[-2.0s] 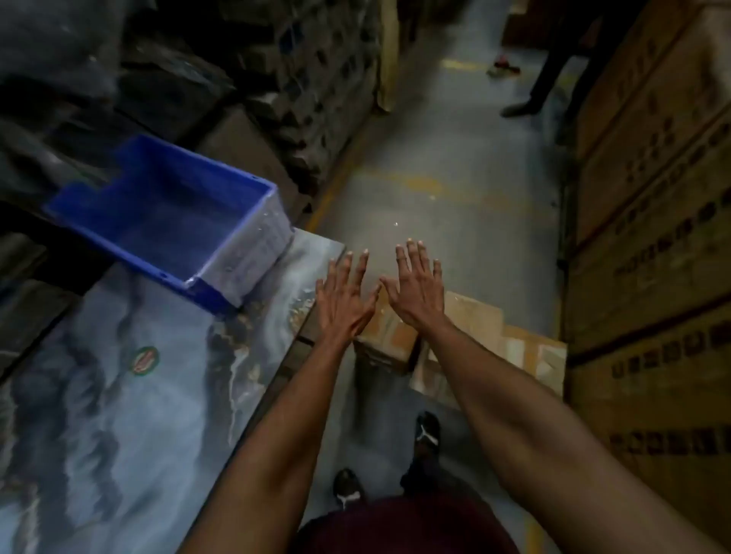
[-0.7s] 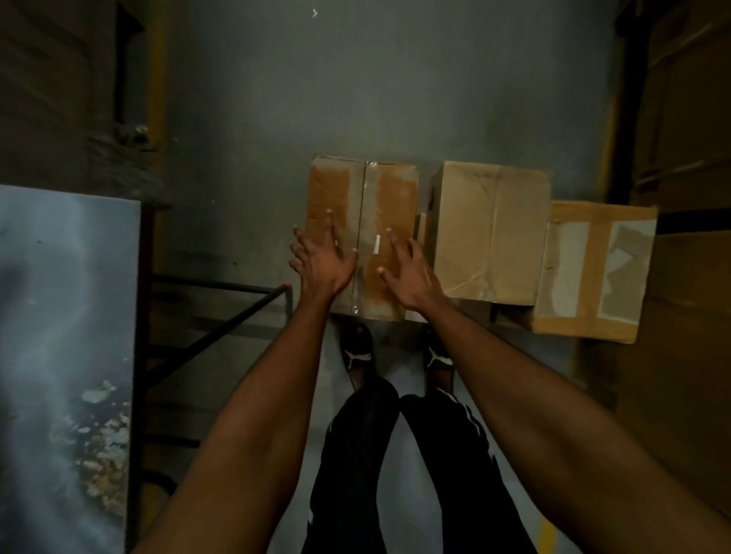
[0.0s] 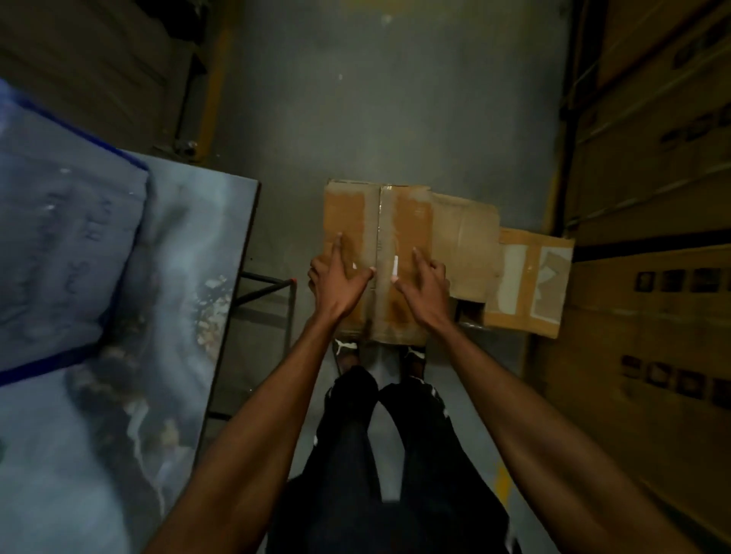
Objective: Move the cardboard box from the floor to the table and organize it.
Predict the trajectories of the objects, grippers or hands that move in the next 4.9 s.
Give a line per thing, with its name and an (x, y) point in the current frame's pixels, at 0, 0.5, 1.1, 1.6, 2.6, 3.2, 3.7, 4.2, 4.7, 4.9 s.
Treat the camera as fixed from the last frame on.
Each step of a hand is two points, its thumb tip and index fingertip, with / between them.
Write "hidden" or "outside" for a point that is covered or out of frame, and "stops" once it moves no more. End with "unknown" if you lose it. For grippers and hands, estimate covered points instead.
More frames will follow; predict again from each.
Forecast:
taped brown cardboard box with hazard labels: (377, 260) (368, 280) (173, 434) (80, 455) outside (5, 450) outside outside stops
left hand: (373, 266)/(336, 232) (412, 434)/(315, 383) outside outside outside outside outside outside outside outside
right hand: (390, 273)/(415, 251) (444, 401)/(473, 327) outside outside outside outside outside outside outside outside

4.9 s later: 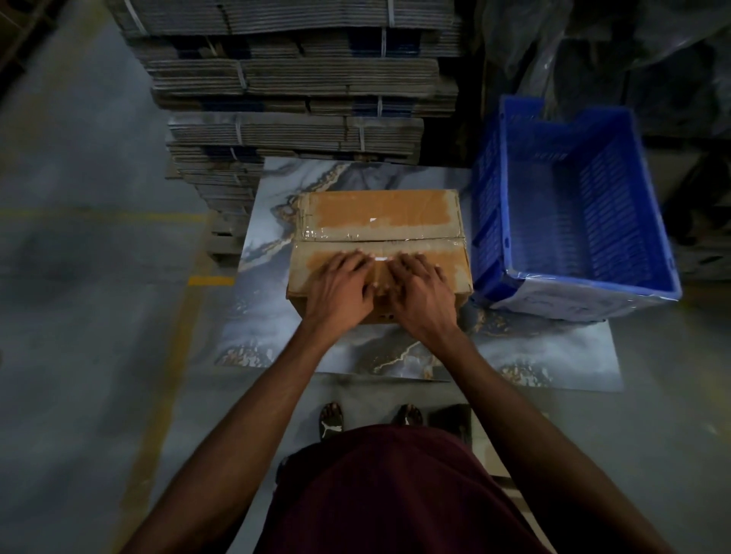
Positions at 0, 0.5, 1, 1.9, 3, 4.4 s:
left hand: (371, 282)/(369, 257) (363, 301)/(367, 277) (335, 267)/(336, 252) (333, 243)/(329, 223) (377, 227)/(371, 194) (368, 287)/(369, 262)
right hand: (392, 284)/(393, 262) (393, 301)/(393, 274) (425, 262)/(433, 248) (431, 244)/(439, 225) (382, 230)/(392, 202) (387, 286)/(389, 266)

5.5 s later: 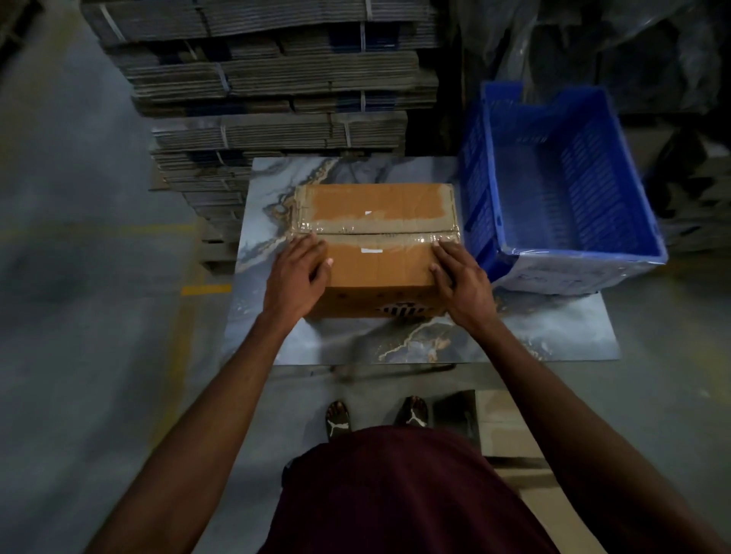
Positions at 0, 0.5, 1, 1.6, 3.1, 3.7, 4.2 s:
left hand: (328, 260)/(323, 244) (324, 255)/(307, 236) (326, 213)/(287, 183) (348, 240)/(329, 211) (353, 228)/(348, 201) (381, 241)/(372, 210) (377, 252)/(373, 224)
right hand: (433, 264)/(438, 246) (431, 256)/(444, 236) (444, 213)/(481, 183) (415, 236)/(429, 210) (423, 224)/(426, 200) (394, 237)/(397, 213) (385, 248)/(386, 227)

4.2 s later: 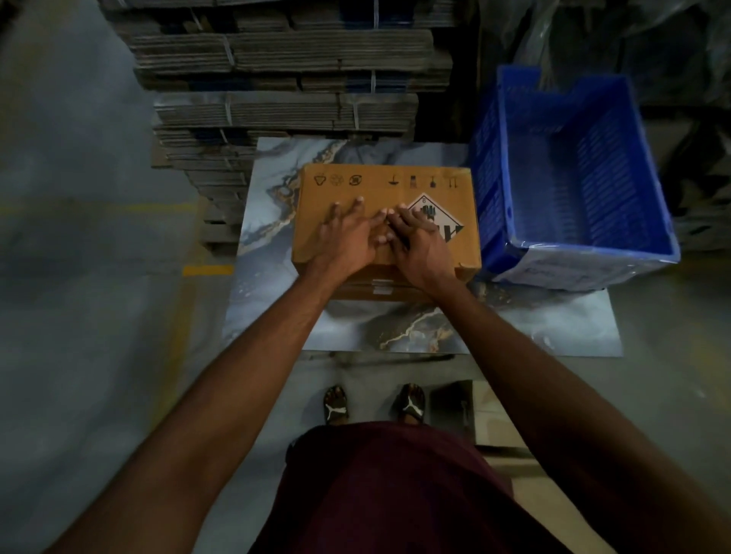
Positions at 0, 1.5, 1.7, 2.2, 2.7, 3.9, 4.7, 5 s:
taped brown cardboard box with hazard labels: (386, 226) (387, 223) (387, 225) (384, 228) (385, 218) (384, 248) (385, 260) (388, 259)
left hand: (383, 239)/(381, 211) (344, 243)/(334, 217) (344, 242)/(335, 213) (321, 239)/(297, 212) (329, 195)/(301, 162) (361, 215)/(358, 191) (353, 225)/(348, 200) (348, 228)/(343, 201)
right hand: (392, 235)/(394, 213) (441, 241)/(448, 220) (442, 244)/(449, 222) (454, 237)/(486, 204) (453, 198)/(472, 167) (400, 209)/(402, 187) (418, 222)/(423, 198) (429, 219)/(432, 198)

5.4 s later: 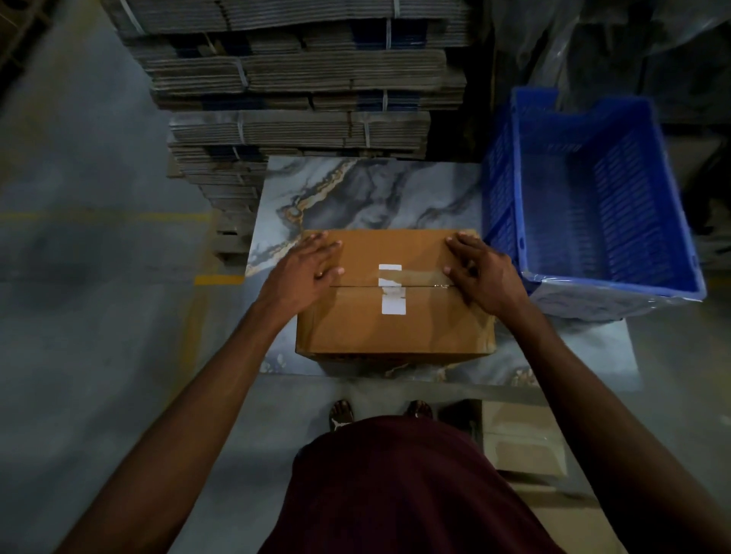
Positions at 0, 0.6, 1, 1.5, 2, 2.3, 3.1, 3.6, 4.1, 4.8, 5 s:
taped brown cardboard box with hazard labels: (394, 292) (392, 295) (391, 296) (394, 298) (394, 298) (394, 299) (395, 299) (394, 299) (395, 301) (393, 252) (393, 241)
left hand: (341, 268)/(338, 239) (339, 279)/(336, 248) (346, 285)/(338, 254) (379, 309)/(368, 275) (386, 319)/(386, 289) (385, 334)/(385, 306) (375, 346)/(373, 314) (362, 345)/(357, 313) (348, 359)/(333, 327) (368, 230)/(318, 179) (370, 220)/(329, 177)
right hand: (448, 267)/(452, 238) (445, 283)/(454, 251) (438, 288)/(447, 261) (409, 304)/(412, 277) (397, 319)/(398, 292) (402, 332)/(401, 304) (420, 344)/(421, 311) (441, 342)/(443, 310) (459, 352)/(480, 317) (410, 244)/(471, 175) (408, 231)/(467, 175)

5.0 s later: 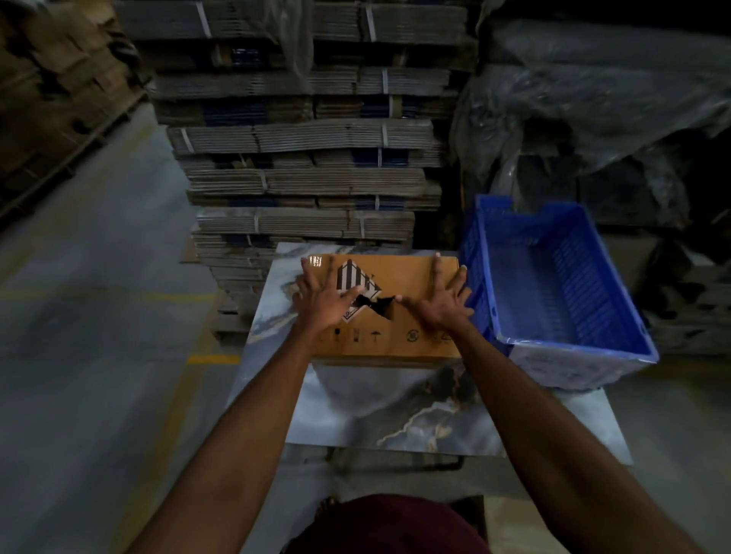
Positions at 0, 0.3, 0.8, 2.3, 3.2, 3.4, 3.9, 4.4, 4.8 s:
taped brown cardboard box with hazard labels: (383, 306) (385, 311) (386, 312) (386, 314) (381, 312) (377, 295) (365, 285) (353, 294) (354, 292)
left hand: (364, 287)/(331, 254) (358, 296)/(347, 273) (372, 306)/(376, 282) (364, 326)/(366, 302) (361, 322)/(340, 296) (341, 303)/(327, 290) (311, 313)/(312, 315) (304, 321)/(306, 310) (310, 327)/(318, 320)
right hand: (395, 297)/(441, 254) (405, 294)/(427, 267) (380, 305)/(380, 290) (389, 331)/(393, 308) (404, 319)/(454, 295) (383, 295)/(427, 258) (320, 302)/(339, 263) (305, 331)/(307, 289) (302, 326)/(305, 298)

